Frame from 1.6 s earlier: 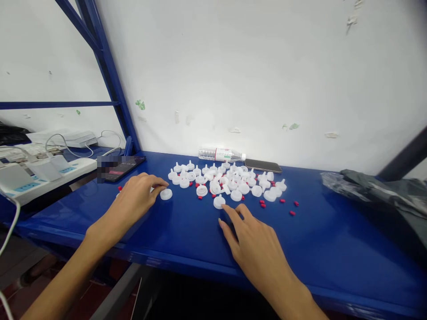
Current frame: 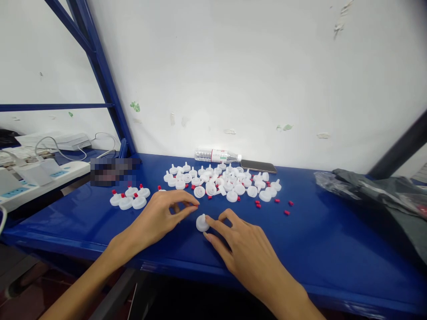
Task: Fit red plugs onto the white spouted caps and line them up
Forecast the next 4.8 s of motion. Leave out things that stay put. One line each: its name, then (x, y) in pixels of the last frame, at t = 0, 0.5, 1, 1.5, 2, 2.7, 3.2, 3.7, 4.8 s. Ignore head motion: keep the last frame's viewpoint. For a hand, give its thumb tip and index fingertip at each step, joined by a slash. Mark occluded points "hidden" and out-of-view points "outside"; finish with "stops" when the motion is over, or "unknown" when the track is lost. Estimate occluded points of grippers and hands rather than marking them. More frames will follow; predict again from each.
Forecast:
white spouted cap: (202, 223) (203, 227) (204, 227) (168, 198) (158, 191) stops
white spouted cap: (199, 192) (199, 192) (199, 192) (199, 192) (199, 192) (202, 189) (207, 226) (208, 228) (202, 232)
small red plug: (198, 205) hidden hidden hidden hidden (155, 183) stops
left hand: (197, 207)/(200, 207) (204, 216)/(212, 221) (207, 216)/(213, 219) (169, 190)/(171, 192) (158, 184)/(159, 189) (202, 197)/(203, 191) (207, 230)/(215, 219) (209, 232)/(214, 224) (202, 222)/(209, 226)
right hand: (209, 235)/(204, 220) (209, 234)/(205, 223) (210, 233)/(206, 225) (213, 230)/(209, 223) (214, 229)/(209, 224) (215, 229)/(209, 226) (259, 207)/(254, 204) (254, 210)/(249, 214) (213, 234)/(214, 200)

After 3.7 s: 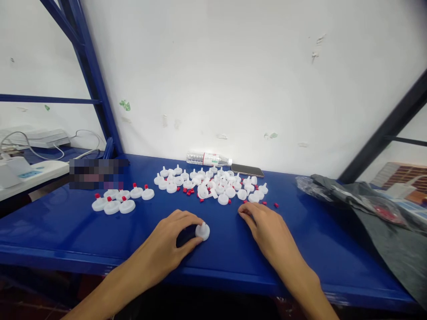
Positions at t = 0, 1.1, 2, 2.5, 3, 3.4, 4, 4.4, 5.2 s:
white spouted cap: (202, 231) (196, 235) (149, 209) stops
white spouted cap: (223, 199) (223, 199) (225, 202) (197, 218) (191, 217) (195, 221) (199, 229) (163, 210) hidden
left hand: (202, 235)/(207, 227) (196, 225)/(202, 229) (151, 199)/(152, 193) (199, 225)/(202, 211) (191, 221)/(195, 203) (196, 226)/(202, 216) (198, 224)/(208, 215) (165, 203)/(164, 203) (170, 187)/(171, 182)
right hand: (244, 212)/(240, 216) (206, 237)/(207, 203) (225, 190)/(227, 195) (205, 210)/(202, 207) (214, 203)/(215, 206) (201, 214)/(197, 216) (199, 220)/(197, 203) (208, 204)/(205, 200) (213, 202)/(207, 198)

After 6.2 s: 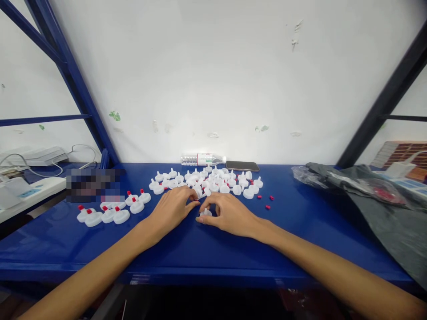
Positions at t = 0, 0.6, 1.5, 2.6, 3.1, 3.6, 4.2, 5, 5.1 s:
white spouted cap: (206, 213) (205, 217) (159, 206) hidden (151, 205) stops
white spouted cap: hidden hidden hidden (172, 177) (198, 226) (198, 226) (197, 228) (144, 177) (132, 182)
small red plug: (268, 207) (268, 207) (268, 207) (268, 207) (268, 207) (237, 212) (188, 221) (150, 198) (146, 196)
left hand: (196, 201)/(197, 203) (205, 211)/(208, 212) (159, 198)/(161, 200) (172, 181)/(175, 170) (200, 229)/(204, 211) (199, 231)/(201, 205) (199, 233)/(199, 204) (163, 225)/(171, 229) (165, 226)/(174, 229)
right hand: (198, 221)/(202, 216) (194, 226)/(193, 207) (194, 220)/(193, 207) (206, 201)/(201, 201) (264, 197)/(267, 200) (255, 205)/(255, 210) (193, 219)/(190, 222) (140, 170)/(143, 171) (127, 176)/(129, 176)

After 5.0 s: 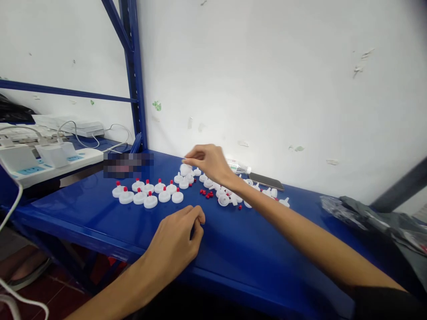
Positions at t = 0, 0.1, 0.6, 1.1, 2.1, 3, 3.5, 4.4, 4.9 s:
white spouted cap: (185, 169) (170, 170) (165, 181) stops
white spouted cap: hidden hidden hidden (187, 174) (199, 215) (197, 215) (197, 215) (185, 194) (185, 194)
white spouted cap: hidden hidden hidden hidden hidden hidden hidden (187, 181) (187, 195)
small red plug: (184, 190) (181, 187) (165, 174) stops
small red plug: hidden hidden hidden hidden (207, 194) hidden hidden (185, 188) (185, 188)
left hand: (194, 221)/(201, 226) (195, 222)/(203, 227) (195, 223)/(205, 227) (192, 205)/(178, 177) (199, 219)/(203, 205) (200, 219)/(197, 197) (198, 218)/(196, 201) (192, 210)/(194, 214) (193, 198)/(192, 183)
right hand: (183, 161)/(184, 162) (166, 163)/(167, 163) (162, 166)/(168, 165) (186, 170)/(188, 172) (213, 193)/(212, 197) (197, 209)/(194, 199) (192, 209)/(194, 204) (182, 175)/(186, 176) (190, 186)/(193, 190)

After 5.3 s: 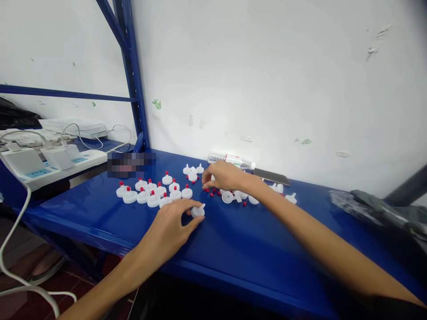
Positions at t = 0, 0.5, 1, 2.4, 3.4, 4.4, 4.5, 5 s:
white spouted cap: (198, 212) (197, 210) (198, 213) (181, 179) hidden (173, 175) stops
left hand: (202, 214)/(203, 206) (201, 212)/(203, 205) (203, 217)/(202, 200) (200, 210)/(194, 216) (185, 182)/(179, 167) (178, 181)/(172, 169) (177, 181)/(171, 169) (180, 182)/(170, 165)
right hand: (205, 188)/(206, 186) (203, 185)/(202, 186) (211, 209)/(200, 195) (182, 171)/(181, 178) (178, 175)/(180, 174) (184, 170)/(183, 167) (181, 172)/(181, 169) (179, 170)/(177, 175)

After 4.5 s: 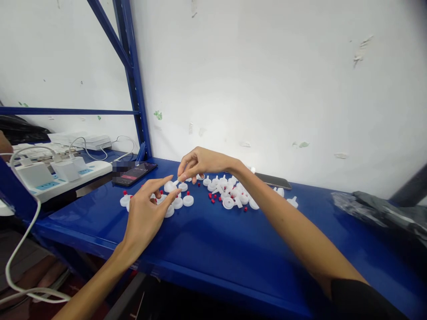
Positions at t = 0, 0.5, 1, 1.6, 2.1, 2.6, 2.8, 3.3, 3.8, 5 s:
white spouted cap: (171, 187) (176, 186) (186, 191) stops
white spouted cap: hidden hidden hidden (189, 177) (173, 173) (161, 177) (162, 178) (166, 181) (169, 183) (183, 185)
small red plug: hidden hidden hidden hidden hidden hidden hidden (186, 183) (173, 169) (181, 180)
left hand: (178, 188)/(173, 176) (182, 189)/(172, 173) (163, 184)/(167, 178) (161, 185)/(167, 179) (174, 182)/(166, 165) (170, 183)/(164, 172) (172, 184)/(164, 173) (172, 185)/(166, 175) (174, 186)/(169, 178) (164, 183)/(159, 169)
right hand: (182, 179)/(182, 177) (180, 178)/(178, 183) (178, 190)/(183, 192) (187, 175)/(185, 171) (175, 166)/(173, 167) (182, 177)/(180, 179) (190, 181)/(187, 181) (185, 181)/(184, 182) (176, 167)/(173, 169) (182, 179)/(179, 186)

